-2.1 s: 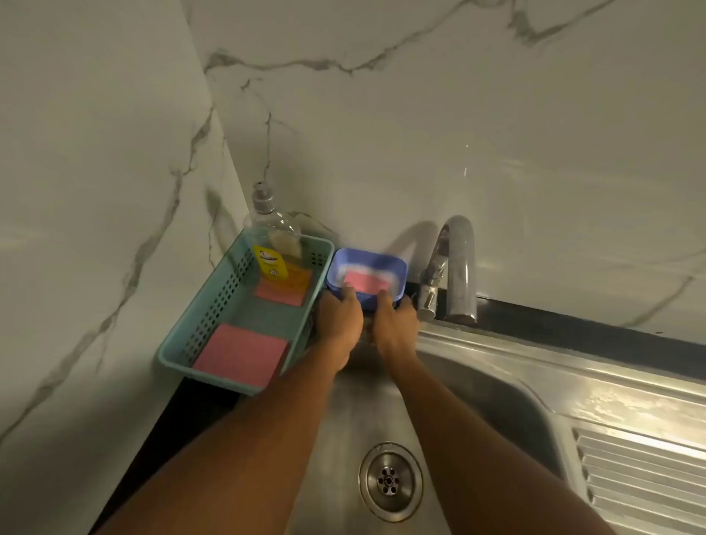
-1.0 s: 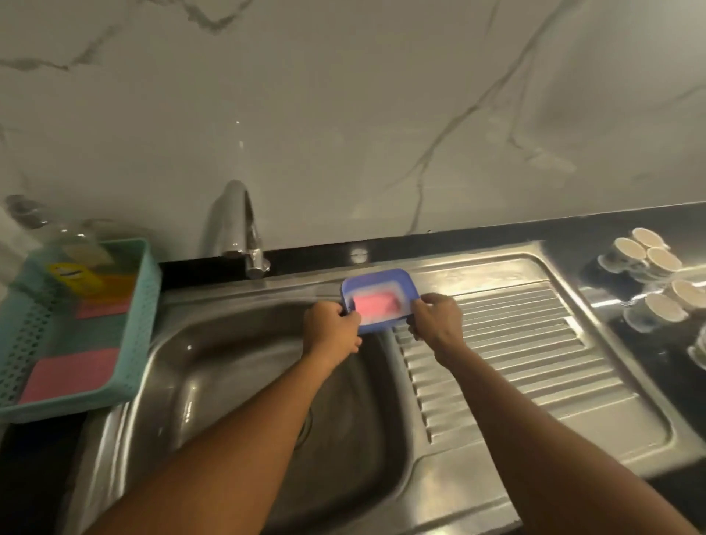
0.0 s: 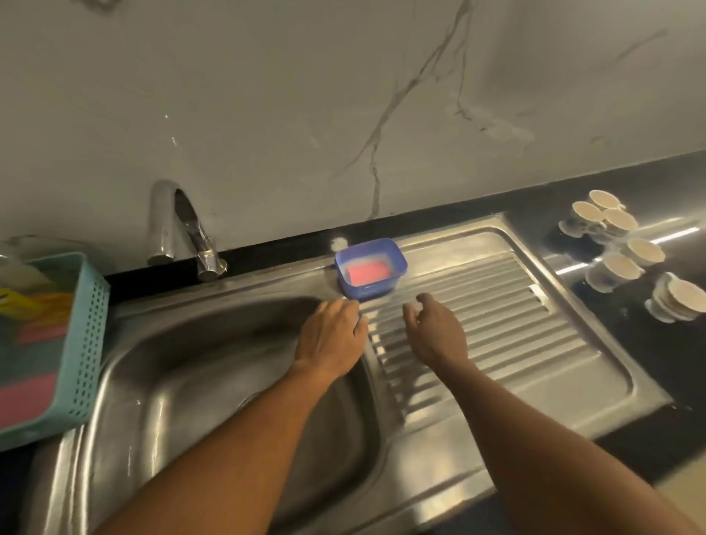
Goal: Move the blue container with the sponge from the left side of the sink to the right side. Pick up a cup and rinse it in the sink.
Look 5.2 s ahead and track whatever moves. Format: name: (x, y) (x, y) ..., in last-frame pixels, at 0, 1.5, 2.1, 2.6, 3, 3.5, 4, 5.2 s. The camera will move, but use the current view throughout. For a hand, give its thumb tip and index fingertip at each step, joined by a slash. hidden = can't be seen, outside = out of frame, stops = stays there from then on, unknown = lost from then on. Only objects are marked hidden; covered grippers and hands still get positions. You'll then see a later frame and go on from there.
white patterned cup: (682, 297) outside (524, 404) (171, 473) (122, 367) (161, 331) (165, 332) (196, 377)
left hand: (366, 319)/(359, 313) (630, 332)/(625, 322) (400, 399)/(392, 376) (187, 397)/(207, 415) (177, 336)/(210, 341) (200, 322)/(227, 333) (201, 327)/(230, 339) (238, 365)/(220, 369)
right hand: (409, 308)/(418, 305) (660, 312)/(691, 298) (456, 397)/(477, 346) (211, 445)/(229, 385) (185, 328)/(202, 297) (203, 268)/(212, 266) (199, 270)/(204, 271) (336, 272)/(335, 264)

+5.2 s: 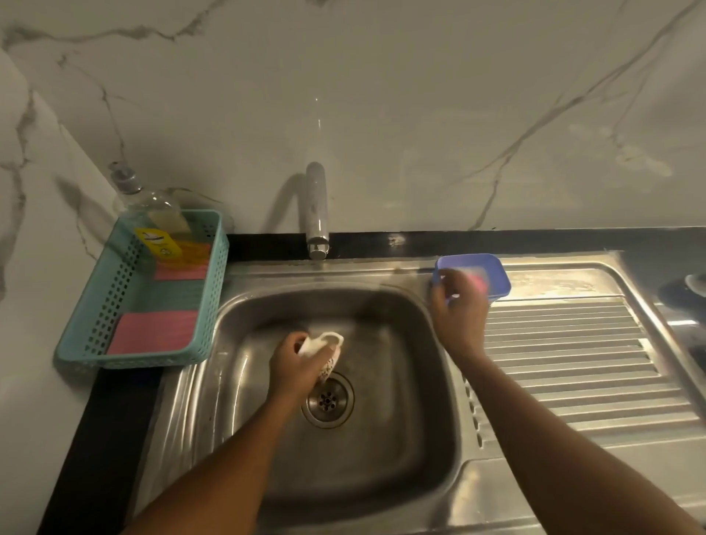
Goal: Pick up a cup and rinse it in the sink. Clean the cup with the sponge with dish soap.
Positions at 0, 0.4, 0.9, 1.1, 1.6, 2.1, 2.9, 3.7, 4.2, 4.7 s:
pink sponge: (474, 282) (452, 282) (482, 271) (493, 259) (489, 259) (432, 294) hidden (325, 337) (336, 331) (328, 338)
white patterned cup: (323, 353) (314, 357) (308, 353) (310, 353) (311, 355) (308, 350) (318, 359) (311, 349) (317, 337) (310, 356)
left hand: (333, 345)/(312, 343) (313, 336)/(310, 350) (308, 331)/(306, 344) (310, 331)/(309, 344) (309, 333)/(309, 347) (300, 333)/(309, 337) (326, 335)/(333, 344) (309, 314)/(322, 323) (314, 318)/(336, 326) (308, 322)/(326, 327)
right hand: (446, 281)/(445, 272) (452, 281)/(461, 283) (475, 263)/(482, 254) (493, 247)/(490, 241) (480, 252)/(486, 252) (441, 288)/(438, 279) (325, 379)/(307, 365) (309, 361)/(292, 355) (320, 353)/(305, 352) (315, 361)/(300, 354)

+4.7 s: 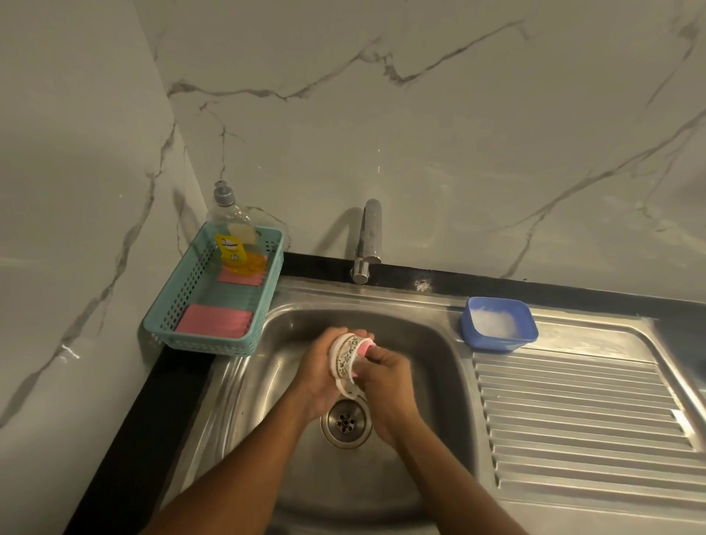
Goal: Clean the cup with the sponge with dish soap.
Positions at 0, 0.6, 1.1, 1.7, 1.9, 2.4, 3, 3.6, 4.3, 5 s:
pink sponge: (365, 349) hidden hidden (349, 344) (354, 343) (357, 340) (370, 331) (348, 355) (374, 354) (379, 358)
white patterned cup: (346, 363) (359, 366) (366, 348) (364, 360) (363, 364) (361, 374) (358, 360) (336, 354) (358, 364) (362, 366)
left hand: (349, 332)/(364, 339) (357, 343)/(369, 354) (369, 330)/(374, 345) (341, 319)/(361, 353) (346, 322)/(369, 352) (336, 329)/(362, 353) (321, 323)/(352, 345) (338, 354)/(351, 350) (337, 333)/(355, 351) (348, 343)/(362, 353)
right hand: (351, 367)/(340, 358) (354, 386)/(346, 389) (359, 368)/(349, 364) (354, 359)/(349, 357) (367, 341)/(359, 340) (372, 348)/(351, 351) (373, 341)/(363, 330) (361, 370)/(353, 344) (377, 359)/(371, 366) (383, 349)/(370, 365)

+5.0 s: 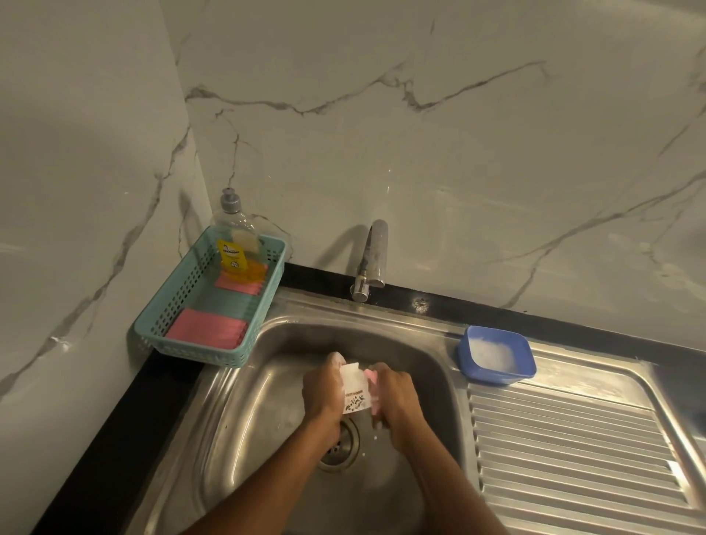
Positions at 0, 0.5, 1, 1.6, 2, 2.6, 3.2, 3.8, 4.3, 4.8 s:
pink sponge: (372, 383) (347, 384) (363, 359) (392, 366) (347, 387) (347, 372) (357, 366) (366, 360) (351, 362) (364, 381)
white patterned cup: (354, 389) (352, 373) (353, 388) (353, 389) (349, 384) (358, 376) (357, 377) (356, 394) (351, 382) (351, 391)
left hand: (342, 364)/(355, 376) (347, 362)/(361, 369) (347, 373)/(361, 377) (350, 362)/(362, 366) (351, 367)/(357, 371) (345, 360)/(373, 376) (353, 358)/(369, 370) (349, 373)/(367, 376) (336, 364)/(338, 362) (333, 360)/(329, 361)
right hand: (377, 374)/(362, 389) (375, 368)/(362, 380) (370, 373)/(350, 372) (394, 361)/(387, 365) (350, 399)/(348, 372) (355, 385)/(353, 360) (360, 375)/(349, 356) (372, 362)/(357, 368) (361, 369)/(356, 386) (372, 388)/(363, 395)

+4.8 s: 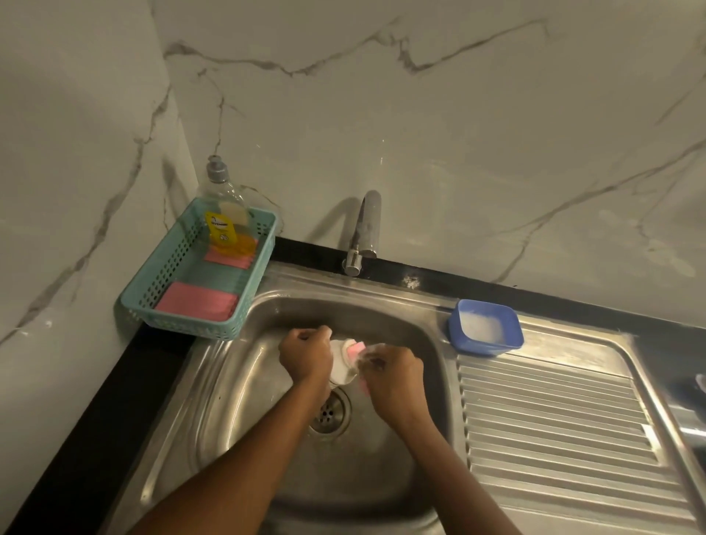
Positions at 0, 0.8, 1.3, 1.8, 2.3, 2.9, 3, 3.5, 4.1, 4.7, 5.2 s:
pink sponge: (356, 352) (381, 338) (380, 367) (370, 357) (366, 357) (360, 358) (358, 358) (353, 353) (358, 356) (362, 359) (473, 326)
white patterned cup: (343, 362) (363, 351) (343, 367) (345, 354) (343, 367) (355, 353) (350, 344) (348, 337) (348, 358) (354, 354) (354, 353)
left hand: (325, 332)/(322, 333) (356, 307)/(343, 298) (363, 350)/(352, 354) (367, 348)/(361, 334) (354, 316)/(368, 355) (356, 325)/(367, 337) (353, 317)/(363, 327) (348, 317)/(354, 323) (354, 330)/(357, 342) (354, 323)/(361, 340) (351, 323)/(357, 339)
right hand: (364, 358)/(355, 365) (377, 336)/(361, 346) (386, 350)/(370, 368) (364, 344)/(359, 350) (342, 378)/(331, 371) (358, 348)/(353, 355) (353, 348)/(345, 347) (349, 372)/(337, 369) (347, 383)/(335, 377) (376, 364)/(363, 358) (488, 328)/(489, 325)

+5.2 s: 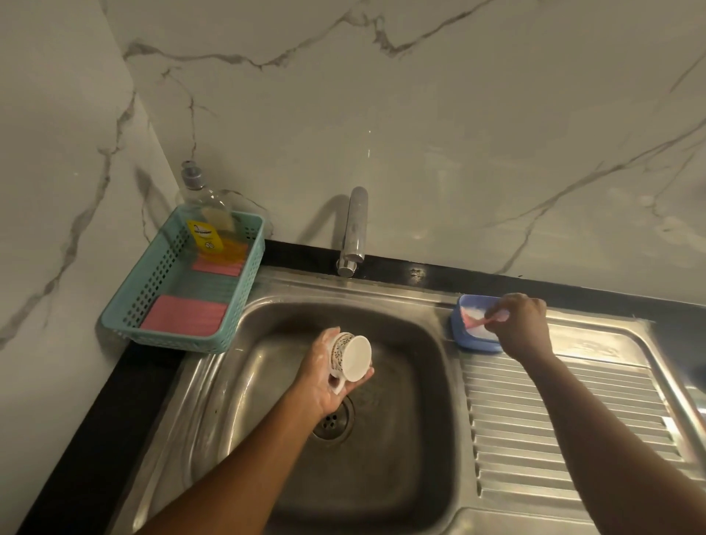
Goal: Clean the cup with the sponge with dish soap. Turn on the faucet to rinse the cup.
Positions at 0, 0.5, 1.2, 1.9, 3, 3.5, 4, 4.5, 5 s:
white patterned cup: (350, 359) (332, 355) (330, 342) (310, 375) (333, 335) (327, 346) (333, 344) (338, 342) (328, 349)
left hand: (345, 328)/(353, 344) (326, 326)/(337, 342) (320, 319)/(337, 328) (301, 353)/(316, 357) (334, 329)/(348, 340) (310, 349)/(326, 362) (347, 332)/(350, 343) (341, 315)/(353, 331) (313, 329)/(337, 348)
right hand: (491, 323)/(492, 321) (485, 331)/(480, 313) (347, 298)/(342, 263) (319, 324)/(308, 326) (316, 371)/(332, 314) (312, 353)/(328, 336) (353, 357)/(353, 317) (324, 352)/(336, 322) (335, 342)/(338, 345)

